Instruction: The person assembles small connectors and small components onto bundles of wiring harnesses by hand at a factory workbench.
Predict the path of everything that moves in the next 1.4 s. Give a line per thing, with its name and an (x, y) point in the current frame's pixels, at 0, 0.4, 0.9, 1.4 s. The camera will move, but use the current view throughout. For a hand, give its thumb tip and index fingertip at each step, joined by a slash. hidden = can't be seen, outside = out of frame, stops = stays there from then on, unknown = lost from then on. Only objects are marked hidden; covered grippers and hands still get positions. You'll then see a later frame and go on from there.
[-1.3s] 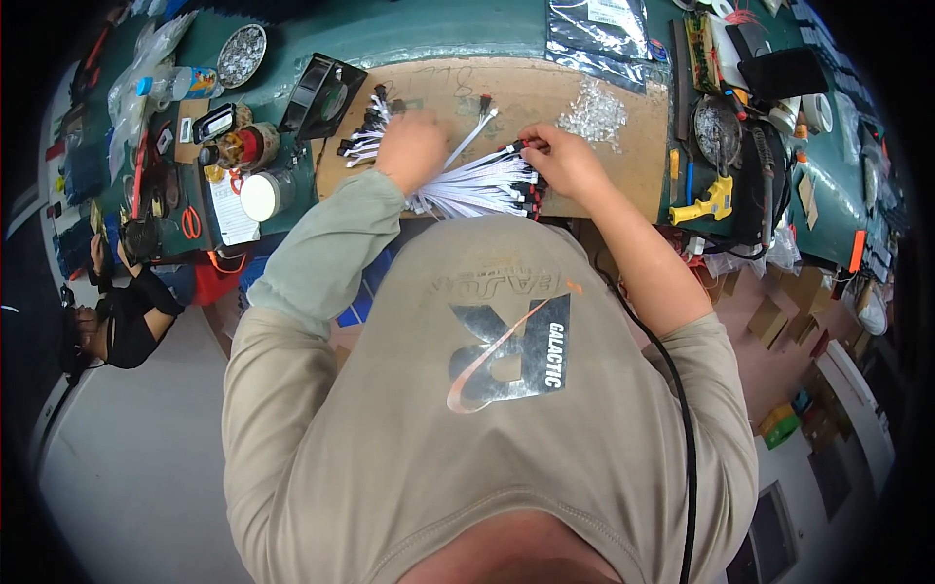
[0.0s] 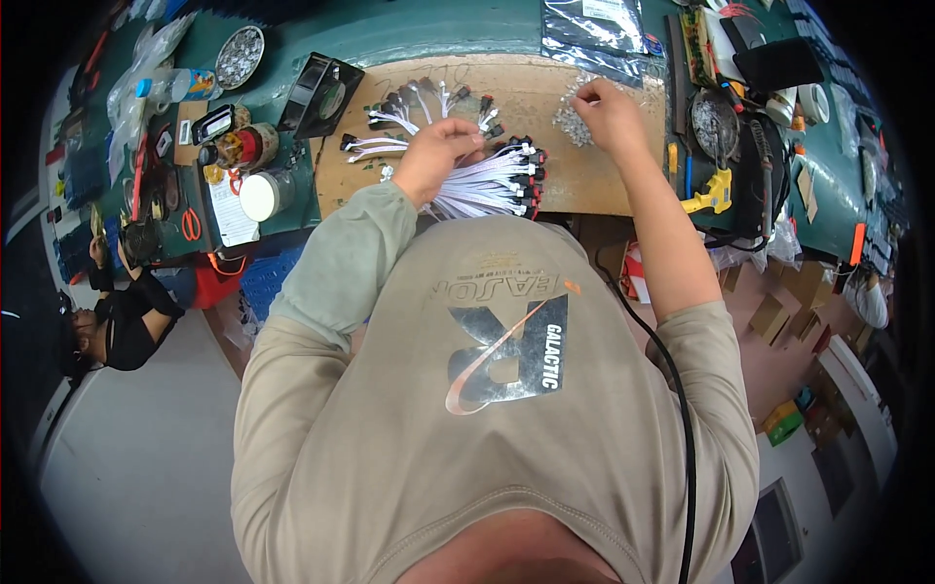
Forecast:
small clear plastic connector piece: (576, 98) (490, 135) stops
right hand: (576, 102)/(582, 97) (503, 125)/(496, 123) (498, 131)/(492, 128) (497, 131)/(490, 128)

